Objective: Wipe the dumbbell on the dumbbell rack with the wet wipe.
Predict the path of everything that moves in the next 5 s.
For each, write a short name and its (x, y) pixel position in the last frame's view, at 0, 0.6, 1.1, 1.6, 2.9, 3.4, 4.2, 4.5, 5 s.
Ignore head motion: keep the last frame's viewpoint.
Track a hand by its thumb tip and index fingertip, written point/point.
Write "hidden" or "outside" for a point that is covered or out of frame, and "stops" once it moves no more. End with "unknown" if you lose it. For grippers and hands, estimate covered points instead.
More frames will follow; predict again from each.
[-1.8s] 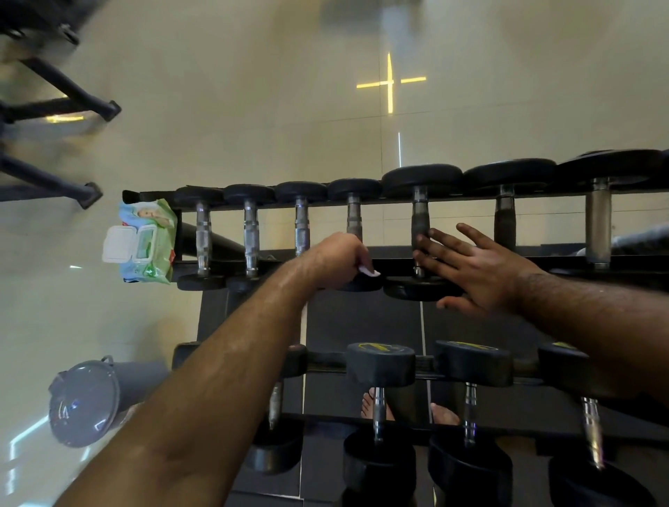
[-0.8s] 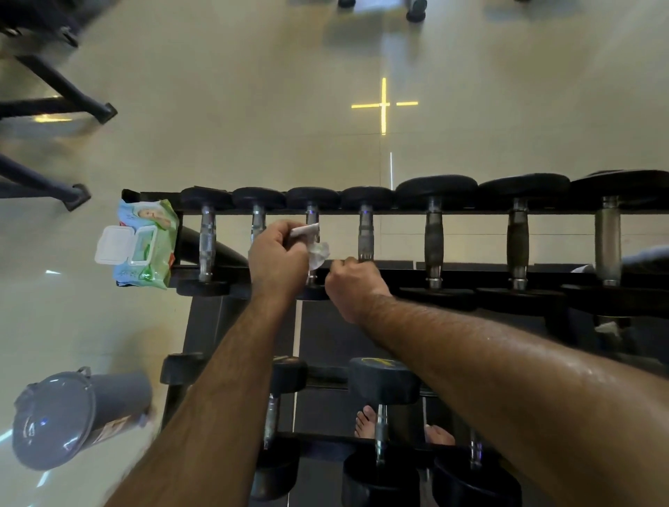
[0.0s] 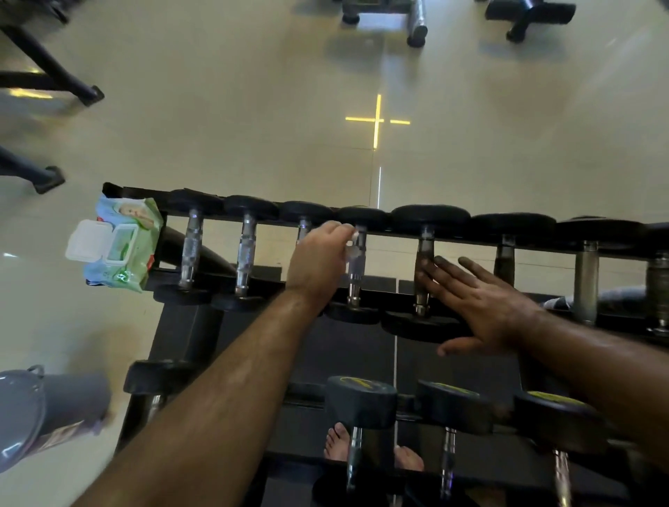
white wet wipe: (352, 250) (373, 233) (370, 249) (343, 284) (353, 289) (357, 295) (443, 262) (443, 244) (433, 310)
left hand: (343, 246)/(351, 230) (359, 255)/(370, 242) (359, 269)/(374, 254) (338, 280)/(348, 277) (356, 279)/(356, 267) (354, 287)/(366, 285) (459, 265)/(450, 253) (428, 247)/(437, 239) (419, 310)/(438, 300)
right hand: (434, 347)/(421, 270) (426, 345)/(421, 272) (427, 345)/(422, 271) (425, 345)/(421, 270) (425, 344)/(421, 269) (425, 346)/(421, 272) (513, 353)/(503, 274) (489, 352)/(504, 269) (471, 343)/(499, 258)

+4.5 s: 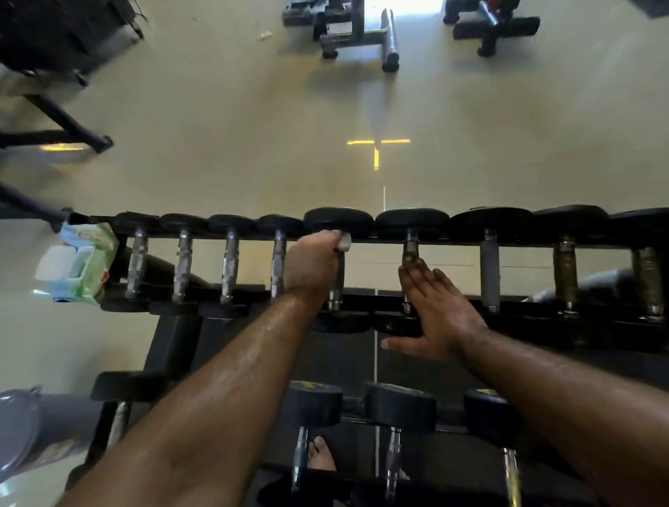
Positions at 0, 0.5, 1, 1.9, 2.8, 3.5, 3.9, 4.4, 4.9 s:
white wet wipe: (343, 243) (343, 306) (341, 277) (349, 256) hidden (335, 241) (332, 304) (330, 285) (356, 292)
left hand: (328, 246)/(338, 238) (328, 305)/(350, 296) (327, 277)/(345, 270) (338, 264)/(348, 251) (341, 293)/(346, 292) (331, 245)/(329, 244) (330, 295)/(328, 296) (330, 281)/(330, 283) (359, 291)/(356, 295)
right hand: (381, 339)/(402, 262) (359, 331)/(397, 253) (358, 334)/(383, 259) (420, 327)/(409, 274) (421, 325)/(416, 277) stops

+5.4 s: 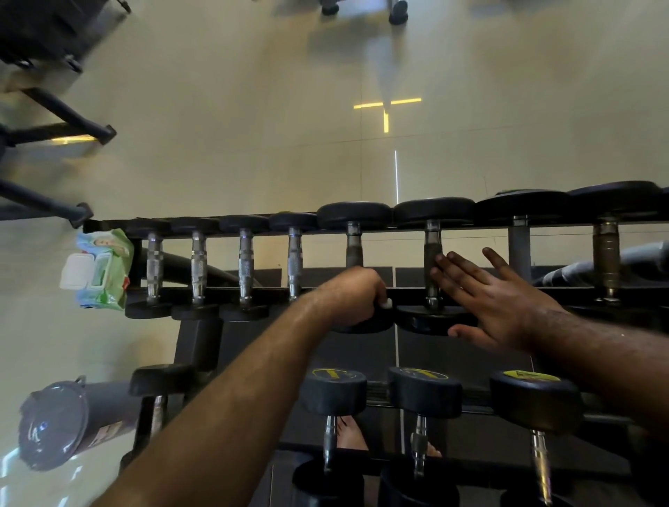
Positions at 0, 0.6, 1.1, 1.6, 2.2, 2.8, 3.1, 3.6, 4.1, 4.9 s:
white wet wipe: (386, 303) (341, 301) (289, 291) (258, 289) (313, 269) (372, 240) (367, 264) (339, 273) (357, 236) (365, 303)
left hand: (379, 305)/(383, 306) (335, 292)/(348, 291) (284, 301)/(292, 280) (261, 291)/(260, 279) (318, 268)/(318, 254) (362, 256)/(372, 240) (359, 272)/(368, 262) (345, 265)/(344, 266) (348, 242)/(354, 234) (365, 288)/(368, 287)
right hand: (448, 321)/(440, 268) (448, 321)/(439, 270) (314, 335)/(328, 310) (326, 323)/(328, 304) (423, 337)/(417, 263) (431, 336)/(430, 271) (430, 333)/(430, 269) stops

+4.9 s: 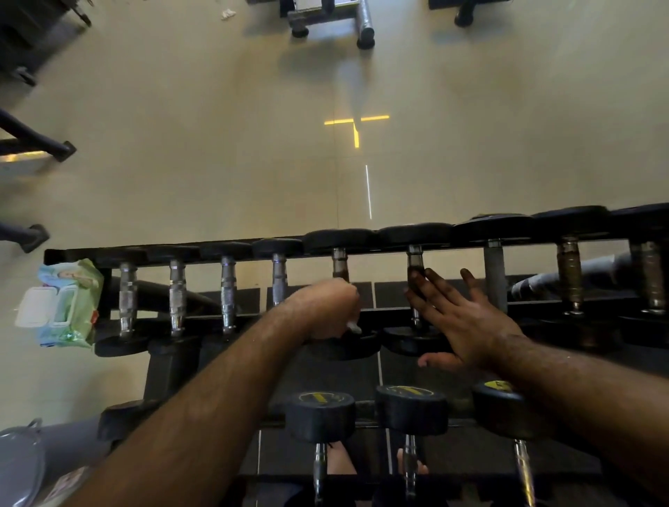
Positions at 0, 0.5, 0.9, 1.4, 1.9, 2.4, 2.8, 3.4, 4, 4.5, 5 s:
white wet wipe: (353, 327) (330, 315) (332, 335) (252, 316) (257, 330) (300, 295) (351, 269) (335, 289) (331, 320) (309, 324) (348, 258)
left hand: (352, 313)/(355, 311) (322, 311)/(327, 308) (329, 328)/(338, 325) (246, 321)/(255, 300) (261, 330)/(257, 313) (300, 295)/(301, 281) (344, 282)/(351, 275) (330, 292)/(334, 296) (324, 325)/(329, 327) (314, 316)/(318, 315) (341, 262)/(345, 264)
right hand: (417, 352)/(415, 286) (418, 352)/(413, 289) (417, 352)/(412, 289) (309, 367)/(324, 343) (316, 359)/(321, 337) (411, 348)/(409, 282) (415, 341)/(414, 287) (415, 342)/(414, 287) (415, 344)/(413, 285) (414, 343)/(415, 288) (414, 342)/(413, 282)

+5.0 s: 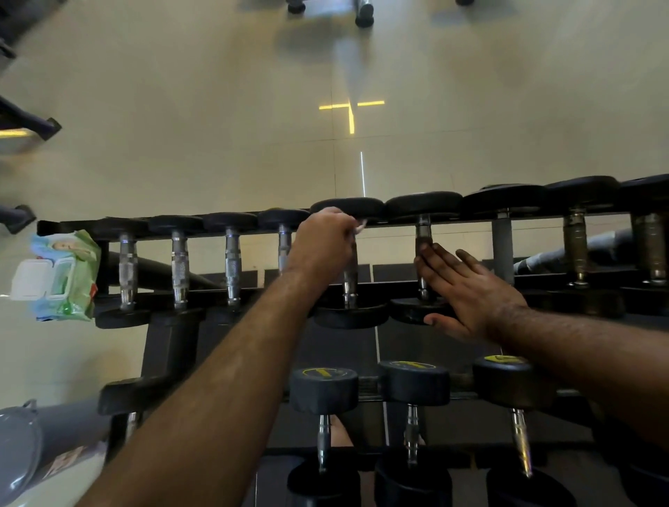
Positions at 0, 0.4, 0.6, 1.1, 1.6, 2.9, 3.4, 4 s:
white wet wipe: (359, 227) (363, 288) (395, 278) (443, 275) (437, 245) (425, 297) (444, 286) (468, 272)
left hand: (351, 231)/(355, 234) (368, 286)/(361, 284) (384, 280)/(396, 279) (430, 271)/(433, 257) (432, 262)/(438, 252) (416, 299)/(422, 296) (432, 299)/(436, 290) (466, 273)/(465, 278)
right hand: (425, 310)/(422, 253) (425, 312)/(421, 254) (453, 309)/(438, 265) (521, 316)/(491, 247) (505, 316)/(494, 250) stops

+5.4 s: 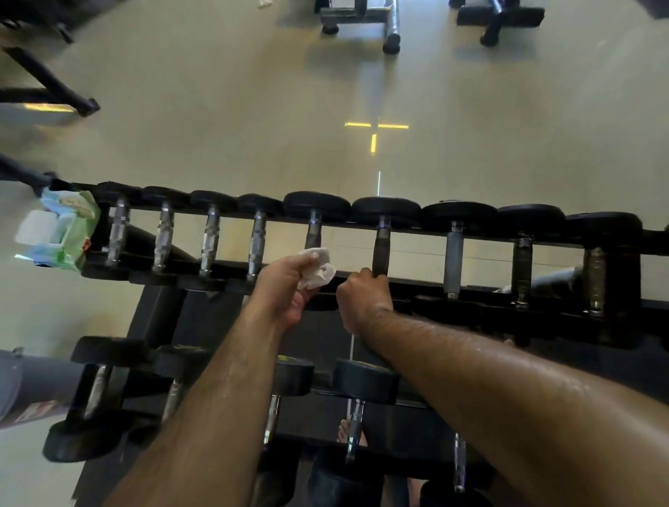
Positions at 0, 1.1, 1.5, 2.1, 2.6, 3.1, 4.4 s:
white wet wipe: (317, 269) (385, 226) (390, 251) (390, 258) (392, 265) (407, 283) (390, 238)
left hand: (315, 261)/(320, 257) (384, 227)/(388, 223) (380, 260)/(387, 246) (378, 257)/(385, 254) (376, 266)/(396, 259) (402, 280)/(407, 279) (388, 242)/(392, 232)
right hand: (353, 304)/(354, 292) (429, 321)/(442, 254) (432, 320)/(442, 255) (433, 321)/(442, 255) (453, 327)/(447, 262) stops

